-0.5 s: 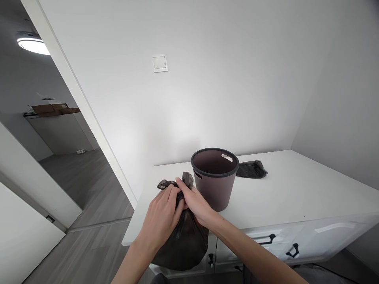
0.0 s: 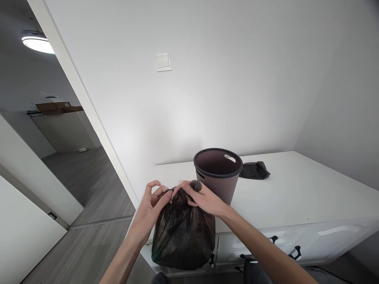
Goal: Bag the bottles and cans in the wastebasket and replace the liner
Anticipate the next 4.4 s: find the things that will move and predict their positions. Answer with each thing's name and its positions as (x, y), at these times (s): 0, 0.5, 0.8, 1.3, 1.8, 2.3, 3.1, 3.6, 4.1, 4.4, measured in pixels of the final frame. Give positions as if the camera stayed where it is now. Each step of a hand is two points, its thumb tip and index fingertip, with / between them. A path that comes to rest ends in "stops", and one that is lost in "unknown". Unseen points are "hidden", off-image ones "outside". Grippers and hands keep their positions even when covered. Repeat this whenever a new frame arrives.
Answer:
filled black trash bag: (182, 232) (186, 231) (187, 230) (186, 231) (185, 230) (185, 227) (184, 230) (184, 237) (264, 210) (301, 197)
left hand: (172, 192)/(164, 187) (175, 190)/(172, 191) (174, 177)/(177, 189) (177, 175)/(180, 180) (170, 176)/(173, 177) (163, 180)/(165, 181) (174, 178)/(177, 185) (182, 182)/(187, 188) (167, 196)/(169, 197) (170, 207)/(171, 209)
right hand: (181, 181)/(176, 197) (182, 183)/(183, 187) (184, 180)/(179, 180) (184, 182)/(180, 179) (190, 190)/(188, 193) (203, 207)/(203, 207) (206, 223)/(205, 216) (189, 208)/(188, 212) unknown

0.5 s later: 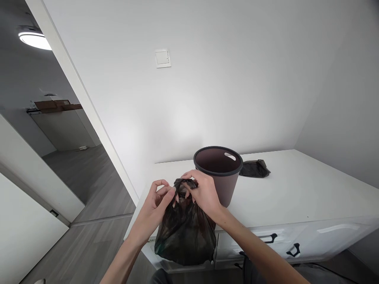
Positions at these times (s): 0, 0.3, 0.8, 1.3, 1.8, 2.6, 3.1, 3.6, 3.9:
filled black trash bag: (185, 229) (186, 228) (185, 228) (184, 228) (184, 225) (183, 228) (183, 235) (263, 208) (301, 195)
left hand: (174, 188)/(171, 189) (174, 175)/(176, 187) (177, 173)/(179, 178) (169, 174)/(172, 175) (162, 178)/(165, 179) (173, 176)/(176, 183) (181, 180)/(186, 186) (167, 194)/(169, 195) (170, 205)/(171, 207)
right hand: (182, 181)/(183, 185) (183, 178)/(179, 178) (183, 180)/(180, 177) (189, 188)/(187, 191) (203, 205)/(202, 204) (205, 221)/(204, 213) (189, 205)/(187, 209) unknown

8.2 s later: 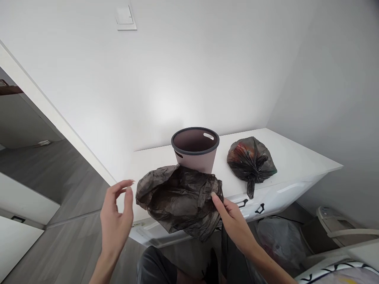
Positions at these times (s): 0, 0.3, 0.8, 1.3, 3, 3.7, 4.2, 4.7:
empty black bin liner: (179, 200) (185, 198) (173, 213) (155, 237) (200, 139) (188, 139) (191, 146) (194, 148)
left hand: (132, 189)/(132, 182) (187, 216)/(187, 199) (145, 185)/(152, 182) (126, 196)/(130, 183) (161, 166)/(158, 161) (177, 143)/(175, 144) (183, 131)/(181, 125) (169, 126)/(171, 132)
right hand: (213, 196)/(216, 212) (208, 205)/(204, 216) (200, 278)/(192, 255) (194, 210)/(189, 194) (275, 122)/(277, 113) (198, 137)/(195, 135) (187, 150)/(181, 145) (206, 121)/(200, 133)

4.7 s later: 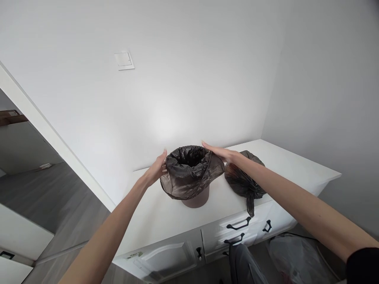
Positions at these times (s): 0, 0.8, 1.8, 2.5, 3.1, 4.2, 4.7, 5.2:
mauve plastic wastebasket: (193, 183) (193, 183) (213, 152) (222, 149) stops
empty black bin liner: (189, 170) (189, 174) (212, 144) (223, 141) stops
left hand: (165, 149)/(169, 153) (163, 217)/(156, 199) (159, 216)/(158, 207) (161, 215)/(159, 207) (158, 211)/(157, 206) (156, 210)/(156, 209) stops
right hand: (199, 143)/(196, 152) (215, 174)/(204, 160) (216, 143)/(218, 140) (207, 182)/(207, 177) (209, 192)/(208, 191) stops

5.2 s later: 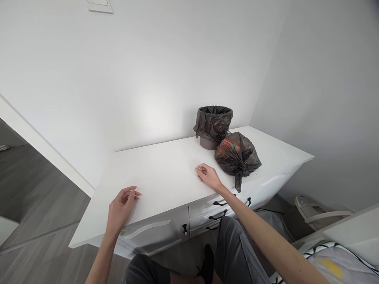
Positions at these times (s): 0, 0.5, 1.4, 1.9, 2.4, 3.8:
filled black trash bag: (237, 155) (237, 155) (238, 157) (236, 164) (211, 164) (192, 160)
left hand: (136, 190)/(137, 189) (136, 190)/(137, 189) (137, 192)/(138, 191) (138, 191)/(138, 190) (138, 191)/(138, 190) (191, 178)/(196, 172)
right hand: (198, 172)/(196, 171) (196, 172)/(196, 172) (240, 175)/(243, 169) (231, 184)/(234, 181) (218, 187)/(217, 184) (202, 183)/(202, 181)

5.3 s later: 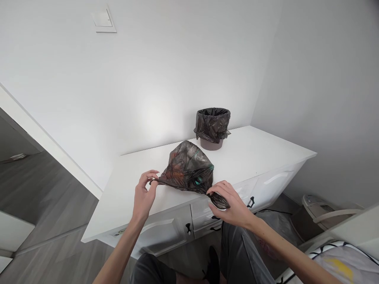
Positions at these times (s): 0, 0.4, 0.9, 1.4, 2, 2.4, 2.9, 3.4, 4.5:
filled black trash bag: (188, 167) (187, 170) (186, 167) (184, 168) (181, 171) (180, 176) (185, 175) (184, 175) (191, 181)
orange soda can: hidden hidden (173, 185) (174, 184) (179, 217) (112, 198) (119, 182) (118, 175) (116, 180)
left hand: (156, 180)/(158, 180) (168, 185)/(166, 183) (158, 180)/(156, 182) (158, 180)/(157, 182) (180, 225)/(183, 200) (131, 197)/(116, 192) (134, 180)/(118, 181) (132, 175)/(115, 174) (190, 208)/(194, 203)
right hand: (211, 202)/(207, 196) (193, 198)/(183, 194) (190, 183)/(184, 180) (178, 189)/(181, 179) (184, 233)/(179, 201) (189, 196)/(181, 190) (196, 183)/(191, 172) (200, 180)/(197, 172) (208, 176)/(212, 176)

